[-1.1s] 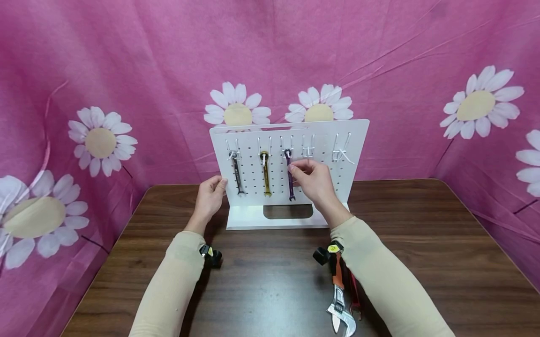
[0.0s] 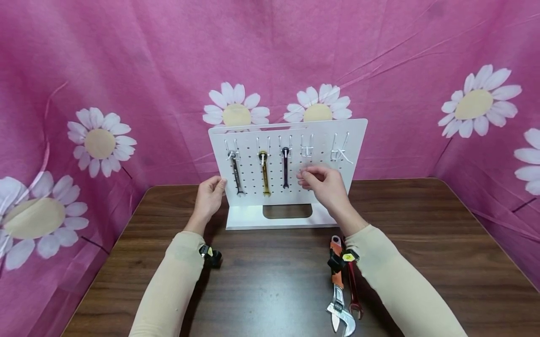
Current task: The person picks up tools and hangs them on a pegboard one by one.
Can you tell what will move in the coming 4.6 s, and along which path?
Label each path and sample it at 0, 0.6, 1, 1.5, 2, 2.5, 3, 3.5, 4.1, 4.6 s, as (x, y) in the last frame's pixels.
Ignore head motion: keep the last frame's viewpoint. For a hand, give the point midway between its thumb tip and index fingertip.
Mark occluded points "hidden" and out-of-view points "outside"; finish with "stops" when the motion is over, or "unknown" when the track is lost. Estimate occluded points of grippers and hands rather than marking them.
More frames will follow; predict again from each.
orange-handled adjustable wrench: (338, 286) (338, 286) (338, 286) (338, 286) (338, 286) (338, 286) (338, 286) (338, 286) (340, 288) (355, 282)
right hand: (307, 172) (320, 190) (329, 206) (339, 227) (343, 247) (344, 266) (343, 271) (343, 271) (344, 270) (353, 267)

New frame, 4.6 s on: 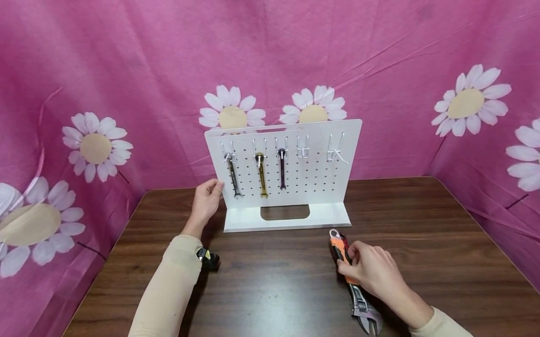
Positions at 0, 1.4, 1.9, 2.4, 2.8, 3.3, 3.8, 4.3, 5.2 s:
orange-handled adjustable wrench: (353, 281) (336, 241) (325, 218) (317, 205) (312, 194) (309, 191) (305, 182) (302, 177) (301, 176)
right hand: (351, 266) (338, 223) (327, 202) (318, 189) (315, 182) (312, 178) (308, 169) (313, 174) (338, 199)

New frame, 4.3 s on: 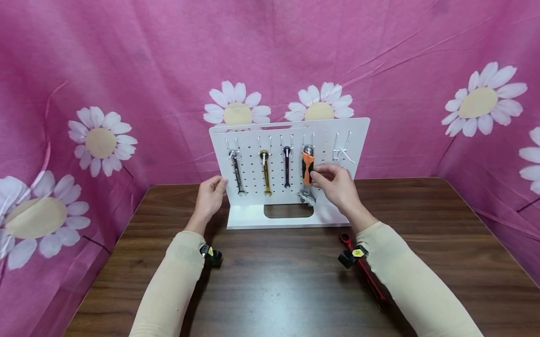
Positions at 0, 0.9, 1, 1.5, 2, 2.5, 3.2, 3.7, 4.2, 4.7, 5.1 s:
red combination wrench: (364, 270) (364, 270) (364, 270) (364, 270) (364, 270) (365, 272) (365, 272) (368, 270) (365, 264) (365, 253) (363, 235)
right hand: (318, 172) (343, 198) (346, 203) (357, 224) (363, 245) (366, 266) (370, 272) (371, 270) (367, 263) (367, 246) (368, 230)

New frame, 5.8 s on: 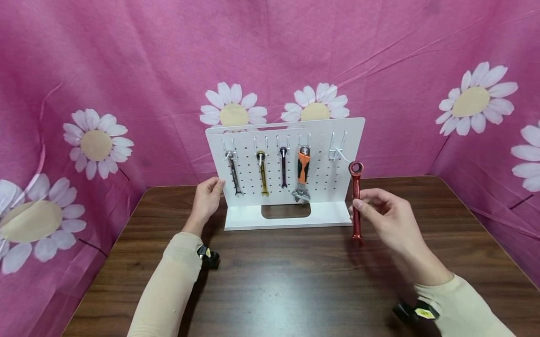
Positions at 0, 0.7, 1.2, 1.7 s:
red combination wrench: (356, 203) (346, 191) (337, 180) (333, 173)
right hand: (362, 202) (353, 189) (345, 177) (344, 173)

